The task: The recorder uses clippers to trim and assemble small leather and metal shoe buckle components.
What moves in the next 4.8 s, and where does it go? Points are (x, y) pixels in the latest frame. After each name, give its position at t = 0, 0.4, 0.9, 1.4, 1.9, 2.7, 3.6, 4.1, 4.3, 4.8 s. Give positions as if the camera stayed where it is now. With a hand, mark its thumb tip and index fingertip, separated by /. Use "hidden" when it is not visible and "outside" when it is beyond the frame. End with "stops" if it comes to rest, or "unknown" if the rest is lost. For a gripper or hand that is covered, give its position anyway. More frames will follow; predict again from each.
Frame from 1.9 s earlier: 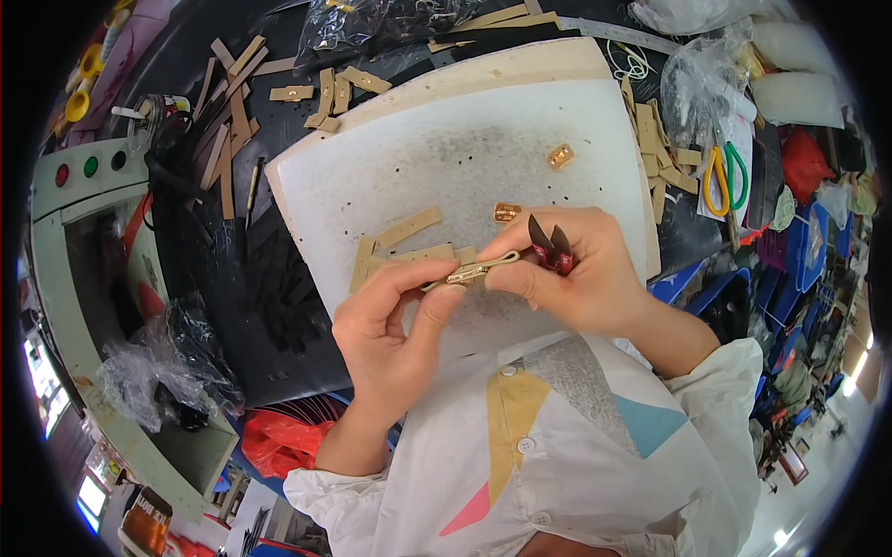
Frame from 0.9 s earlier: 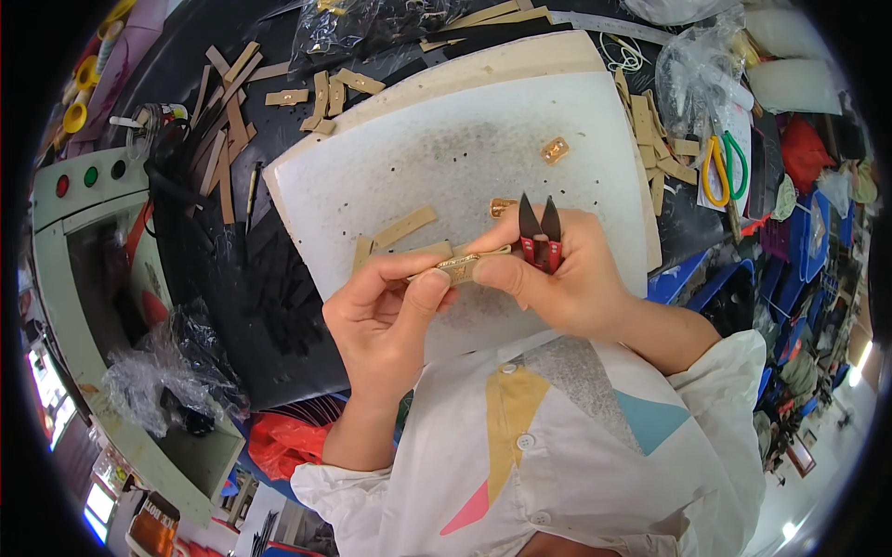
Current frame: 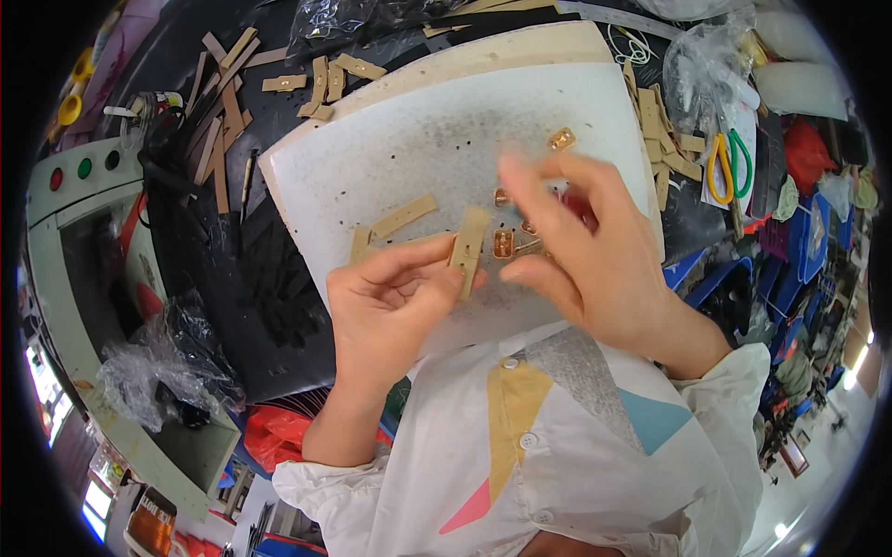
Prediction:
red-handled thread snips: (574, 206) (519, 275) (548, 231) (543, 217) (501, 239) (571, 194) (573, 153) (550, 177) (580, 155) (492, 35)
tan leather strip with gold buckle: (468, 253) (473, 251) (456, 218) (469, 237) (475, 217) (493, 248) (344, 93) (352, 59) stops
tan leather strip: (404, 216) (404, 216) (404, 216) (404, 216) (404, 216) (404, 216) (404, 216) (408, 195) (403, 191) (377, 187)
gold metal buckle: (560, 139) (560, 139) (560, 139) (560, 139) (560, 139) (560, 139) (534, 115) (521, 105) (498, 73) (494, 111)
left hand: (453, 276)/(457, 240) (459, 274)/(464, 241) (463, 239)/(450, 206) (456, 252)/(458, 222) (465, 243)/(463, 207) (480, 262)/(480, 228) (339, 115)/(334, 99) (389, 224)/(398, 206) (380, 219)/(389, 192) (366, 212)/(360, 189)
right hand: (513, 259)/(509, 209) (529, 279)/(517, 260) (490, 254)/(496, 226) (531, 232)/(512, 188) (519, 258)/(520, 237) (522, 223)/(503, 236) (592, 155)/(549, 130) (566, 159)/(528, 139) (563, 144)/(538, 115) (484, 43)/(486, 28)

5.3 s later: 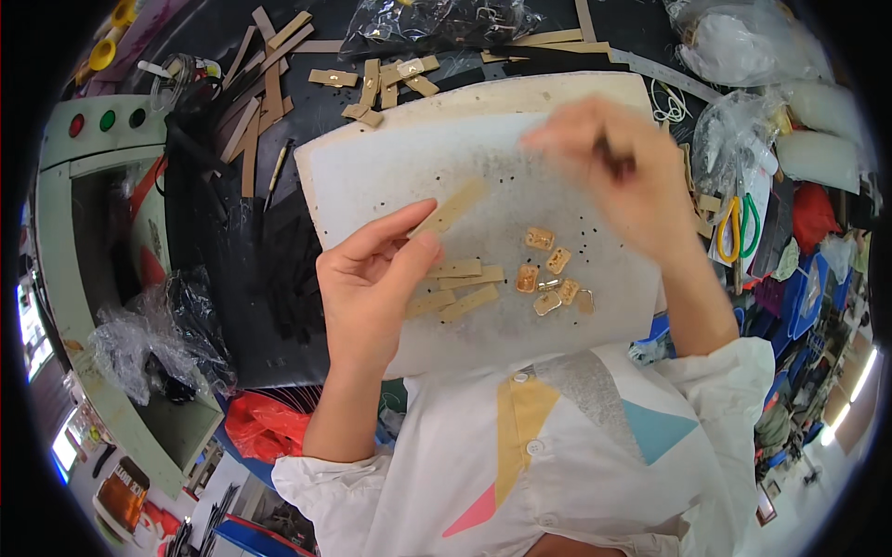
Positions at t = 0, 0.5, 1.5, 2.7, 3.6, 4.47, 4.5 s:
red-handled thread snips: (613, 157) (606, 269) (600, 272) (591, 238) (595, 232) (587, 247) (585, 252)
tan leather strip: (447, 212) (523, 253) (526, 252) (524, 284) (533, 284) (526, 279) (524, 277)
gold metal buckle: (548, 210) (533, 283) (550, 279) (541, 283) (552, 286) (543, 281) (542, 280)
left hand: (428, 242)/(425, 206) (489, 290)/(498, 249) (489, 288)/(504, 265) (508, 292)/(510, 264) (504, 284)/(513, 265) (505, 290)/(504, 278) (506, 290)/(501, 279)
right hand: (552, 158)/(536, 147) (545, 277)/(540, 257) (548, 277)/(550, 257) (547, 287)/(542, 287) (566, 272)/(545, 275) (548, 285)/(543, 274) (544, 287)/(540, 274)

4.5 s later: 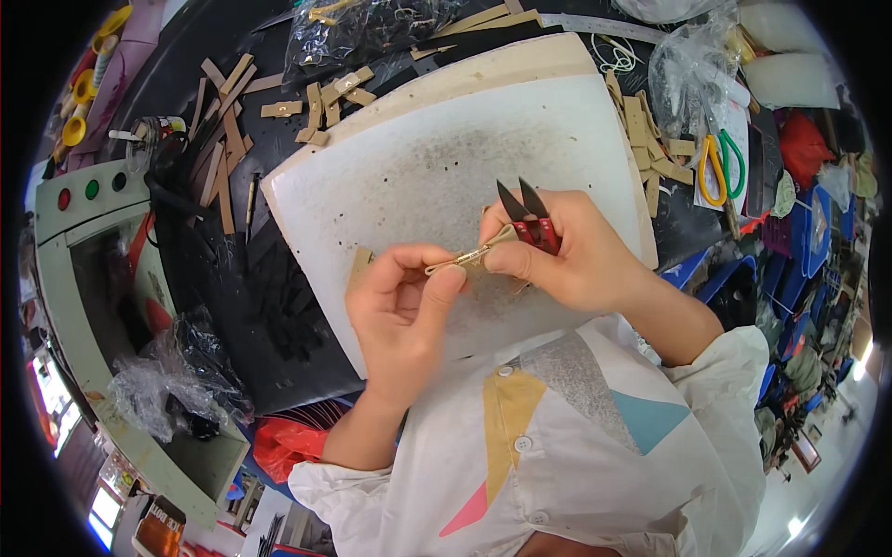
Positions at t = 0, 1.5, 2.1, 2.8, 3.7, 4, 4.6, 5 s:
red-handled thread snips: (528, 220) (526, 261) (544, 236) (542, 247) (572, 196) (540, 216) (509, 250) (527, 201)
tan leather strip: (470, 258) (472, 243) (444, 236) (471, 240) (486, 245) (483, 257) (346, 131) (315, 118)
gold metal buckle: (471, 256) hidden hidden hidden (490, 242) (482, 257) (346, 130) (315, 118)
gold metal buckle: hidden (491, 217) (491, 217) (491, 217) (491, 217) (491, 217) (473, 251) (460, 277)
left hand: (456, 274)/(452, 264) (463, 266)/(461, 237) (450, 246)/(446, 219) (457, 259)/(463, 237) (455, 267)/(435, 220) (460, 266)/(468, 242) (331, 151)/(320, 141) (379, 312)/(358, 297)
right hand: (490, 263)/(489, 252) (517, 279)/(509, 248) (505, 267)/(517, 252) (526, 261)/(516, 209) (520, 228)/(505, 225) (504, 252)/(491, 256) (525, 231)/(499, 219) (519, 202)/(491, 186)

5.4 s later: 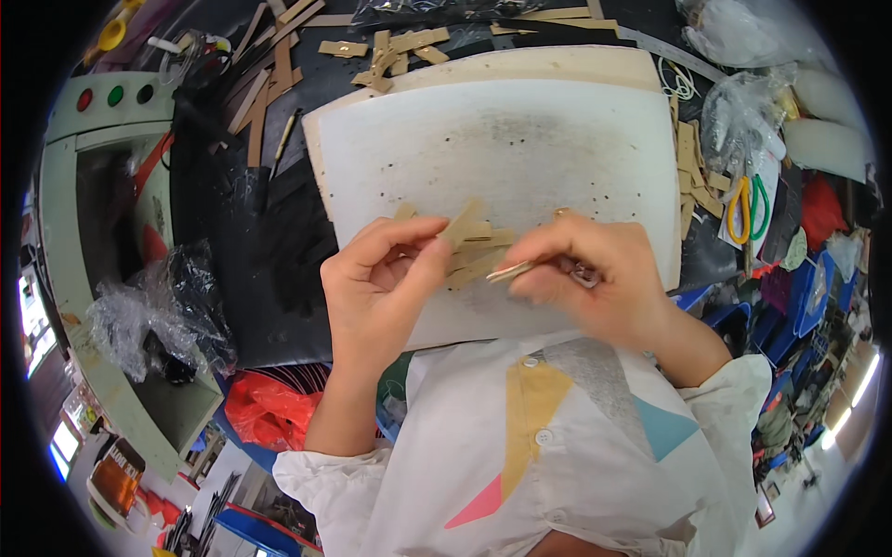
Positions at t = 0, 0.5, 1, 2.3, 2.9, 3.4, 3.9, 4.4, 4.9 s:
red-handled thread snips: (578, 269) (596, 263) (598, 255) (593, 232) (597, 246) (601, 236) (626, 227) (633, 204) (584, 265)
tan leather strip: (457, 230) (517, 248) (531, 273) (535, 269) (534, 260) (535, 268) (563, 250) (529, 241) (544, 236)
gold metal buckle: (509, 272) (518, 275) (526, 280) (543, 268) (538, 261) (541, 267) (556, 240) hidden hidden
left hand: (437, 249)/(440, 227) (479, 282)/(491, 246) (511, 301)/(500, 265) (507, 292)/(515, 260) (515, 273)/(508, 255) (517, 280)/(512, 263) (530, 285)/(527, 259) (511, 258)/(525, 234) (525, 262)/(533, 234)
right hand: (530, 271)/(511, 252) (530, 276)/(531, 255) (537, 300)/(538, 269) (557, 268)/(543, 262) (544, 275)/(545, 255) (559, 267)/(546, 259) (574, 242)/(564, 221) (582, 248)/(589, 179) (571, 277)/(571, 247)

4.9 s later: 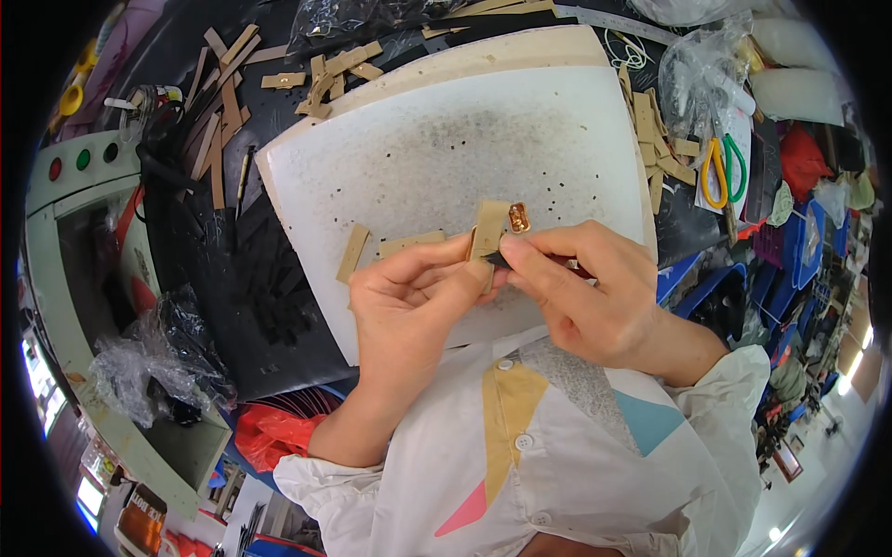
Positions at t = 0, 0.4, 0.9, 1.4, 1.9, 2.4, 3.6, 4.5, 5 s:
red-handled thread snips: (537, 262) (561, 225) (531, 199) (496, 236) (545, 143) (439, 274) (482, 294) (313, 479) (376, 432)
tan leather strip: (486, 240) (454, 230) (486, 240) (474, 218) (238, 150) hidden hidden hidden hidden
red plastic bag: (275, 436) (275, 436) (275, 436) (275, 436) (275, 436) (275, 436) (296, 484) (281, 478) (281, 478)
bundle of black and white straps: hidden hidden hidden hidden hidden hidden (325, 413) (310, 501) outside
left hand: (474, 268)/(479, 237) (457, 250)/(453, 222) (460, 261)/(464, 231) (465, 249)/(464, 219) (303, 148)/(288, 127) (329, 413)/(289, 442) (335, 416)/(315, 410) (319, 507)/(284, 503) (283, 513)/(271, 498)
right hand: (527, 275)/(517, 246) (515, 259)/(521, 240) (508, 225)/(507, 182) (514, 244)/(515, 239) (516, 151)/(506, 142) (422, 285)/(411, 270) (453, 302)/(441, 289) (333, 497)/(284, 478) outside

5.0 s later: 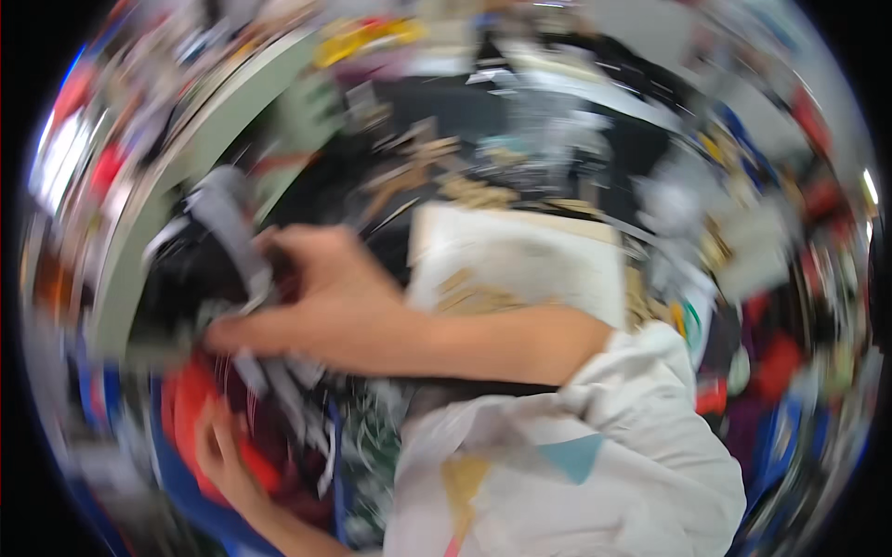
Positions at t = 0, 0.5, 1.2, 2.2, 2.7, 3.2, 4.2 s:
red-handled thread snips: (587, 214) (735, 102) (572, 321) (586, 288) (584, 285) (600, 281) (593, 293)
tan leather strip: hidden hidden (512, 290) (542, 283) (545, 288) (557, 287) (555, 294)
left hand: (218, 418)/(215, 401) (283, 377)/(275, 366) (493, 292)/(503, 280) (527, 295)/(534, 276) (535, 301)/(538, 283) (544, 282)/(548, 280) (541, 301)/(542, 292)
right hand: (241, 330)/(253, 283) (759, 90)/(741, 85) (582, 325)/(564, 303) (551, 295)/(552, 288) (550, 296)/(550, 284) (569, 287)/(560, 287) (566, 295)/(564, 276)

